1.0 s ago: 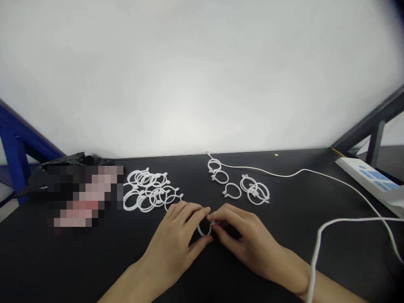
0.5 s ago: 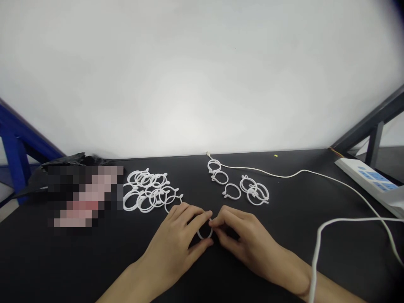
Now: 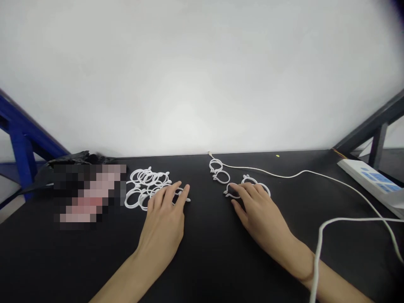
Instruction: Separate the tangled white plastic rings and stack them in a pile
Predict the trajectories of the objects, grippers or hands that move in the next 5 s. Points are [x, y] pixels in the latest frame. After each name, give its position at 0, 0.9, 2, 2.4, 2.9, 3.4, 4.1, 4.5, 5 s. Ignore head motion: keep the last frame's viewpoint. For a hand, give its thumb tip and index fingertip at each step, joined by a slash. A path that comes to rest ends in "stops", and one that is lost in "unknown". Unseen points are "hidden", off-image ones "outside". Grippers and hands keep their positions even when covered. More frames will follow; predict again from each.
white plastic ring: [234, 191] [210, 222] [210, 221] [205, 227] [206, 225] [207, 227] [181, 196] stops
white plastic ring: [223, 177] [223, 177] [223, 177] [223, 177] [223, 177] [223, 177] [224, 179] [213, 204] [210, 210]
left hand: [176, 205]/[188, 187] [211, 230]/[215, 206] [212, 228]/[216, 209] [199, 214]/[208, 210] [215, 234]/[215, 207] [219, 238]/[216, 212] [184, 204]/[190, 185] [199, 217]/[204, 197] [205, 219]/[208, 217]
right hand: [235, 199]/[230, 186] [216, 235]/[208, 229] [219, 223]/[212, 221] [217, 233]/[211, 225] [220, 227]/[214, 220] [221, 229]/[219, 230] [224, 193]/[220, 188] [220, 213]/[211, 210] [217, 222]/[210, 221]

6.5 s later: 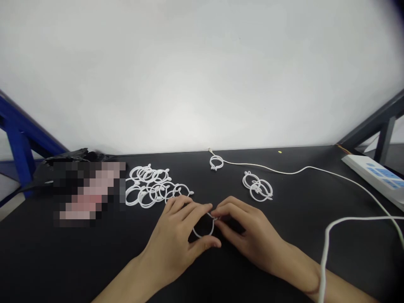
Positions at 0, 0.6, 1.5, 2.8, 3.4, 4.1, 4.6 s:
white plastic ring: [203, 225] [207, 223] [189, 198] [186, 199] [191, 206] stops
white plastic ring: [217, 161] [217, 161] [217, 159] [227, 190] [213, 195] [204, 214] [203, 221]
white plastic ring: [217, 162] [217, 162] [217, 161] [227, 192] [222, 187] stops
left hand: [220, 237]/[213, 207] [215, 229]/[211, 206] [192, 203]/[196, 185] [190, 205]/[195, 188] [200, 213]/[205, 190] [206, 219]/[212, 201] [198, 212]/[209, 216]
right hand: [219, 222]/[212, 218] [222, 221]/[212, 215] [213, 184]/[211, 166] [226, 203]/[223, 185] [228, 202]/[218, 200] [218, 217]/[212, 216] [214, 224]/[211, 220]

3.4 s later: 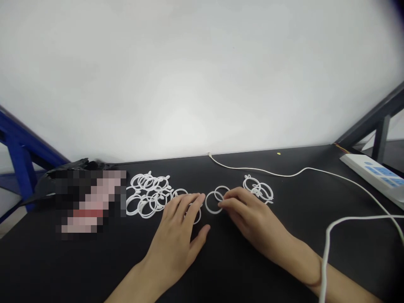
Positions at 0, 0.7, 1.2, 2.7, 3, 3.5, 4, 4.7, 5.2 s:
white plastic ring: [214, 203] [206, 222] [204, 230] [205, 225] [188, 209] hidden hidden hidden hidden
white plastic ring: [222, 194] [222, 194] [222, 194] [222, 194] [222, 194] [208, 213] [207, 220] [208, 223] [197, 209]
white plastic ring: [265, 191] [265, 191] [265, 191] [265, 191] [265, 191] [265, 191] [265, 191] [265, 191] [249, 194]
left hand: [202, 221]/[206, 197] [207, 227]/[213, 208] [200, 220]/[211, 223] [212, 228]/[213, 209] [191, 213]/[199, 196] [202, 222]/[207, 199] [208, 224]/[211, 205] [208, 227]/[212, 210] [193, 214]/[200, 196]
right hand: [229, 208]/[219, 206] [219, 224]/[214, 223] [215, 232]/[213, 228] [219, 224]/[211, 220] [227, 205]/[226, 193] [222, 217]/[213, 212] [220, 225]/[211, 217] [222, 223]/[214, 225] [247, 186]/[250, 177]

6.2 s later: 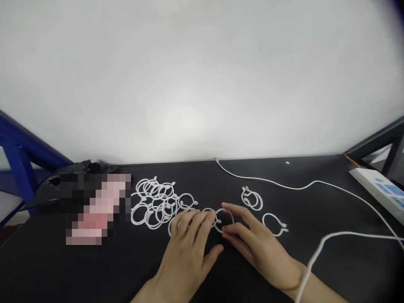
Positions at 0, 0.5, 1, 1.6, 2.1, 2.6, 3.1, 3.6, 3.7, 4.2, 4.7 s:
white plastic ring: [224, 221] [219, 237] [217, 242] [218, 248] [219, 251] [195, 222] hidden hidden hidden hidden hidden
white plastic ring: [250, 199] [250, 199] [250, 199] [250, 199] [250, 199] [250, 200] [246, 205] [221, 250] [221, 251] [218, 243] [218, 245]
white plastic ring: [254, 201] [254, 201] [254, 201] [254, 201] [254, 201] [254, 202] [243, 203] stops
left hand: [220, 239]/[216, 215] [221, 242]/[218, 220] [214, 241]/[212, 223] [220, 249]/[220, 226] [221, 251]/[222, 229] [196, 224]/[206, 206] [200, 226]/[206, 209] [223, 256]/[224, 227] [224, 256]/[225, 228] [216, 247]/[222, 224] [216, 248]/[223, 224]
right hand: [229, 234]/[225, 231] [229, 244]/[217, 227] [230, 242]/[223, 233] [232, 245]/[222, 240] [233, 248]/[224, 247] [246, 208]/[246, 201] [247, 209]/[243, 207] [233, 262]/[231, 260] [232, 261]/[231, 260] [232, 251]/[221, 240] [233, 249]/[222, 244]

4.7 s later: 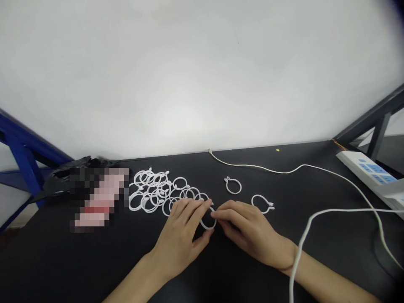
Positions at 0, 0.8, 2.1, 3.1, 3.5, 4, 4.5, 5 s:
white plastic ring: [208, 218] [208, 220] [197, 195] hidden hidden hidden hidden hidden
white plastic ring: [234, 186] [234, 186] [230, 188] [206, 215] [209, 219] [205, 222] [201, 221] [193, 213]
left hand: [208, 223]/[213, 202] [210, 224]/[214, 205] [197, 211]/[207, 199] [206, 219]/[208, 199] [210, 226]/[212, 202] [211, 225]/[213, 202] [212, 226]/[209, 203] [204, 211]/[197, 196]
right hand: [222, 221]/[211, 217] [223, 223]/[215, 221] [229, 200]/[224, 196] [218, 226]/[208, 221] [220, 235]/[212, 234] [220, 230]/[208, 222] [221, 224]/[208, 221] [210, 208]/[203, 204]

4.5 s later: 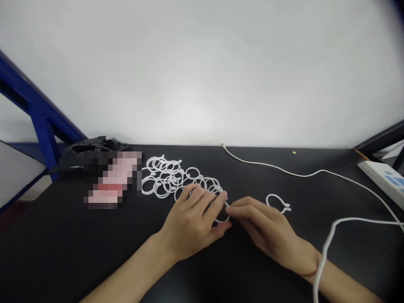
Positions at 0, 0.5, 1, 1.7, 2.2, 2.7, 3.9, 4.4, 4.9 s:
white plastic ring: [221, 211] [211, 202] [216, 198] [221, 206] [216, 207] [189, 191] hidden hidden hidden
white plastic ring: [276, 204] [276, 204] [276, 204] [276, 204] [276, 204] [273, 204] [238, 179] [235, 181] [232, 184]
left hand: [230, 218]/[228, 195] [221, 203]/[213, 187] [226, 204]/[218, 186] [225, 208]/[222, 188] [221, 207]/[221, 190] [198, 187]/[196, 169] [206, 196]/[205, 183] [210, 200]/[207, 190] [210, 193]/[206, 180]
right hand: [239, 218]/[226, 213] [226, 201]/[218, 196] [226, 204]/[218, 195] [233, 207]/[230, 210] [224, 206]/[225, 206] [259, 196]/[271, 193] [229, 176]/[233, 177] [233, 178]/[236, 179] [225, 182]/[225, 182]

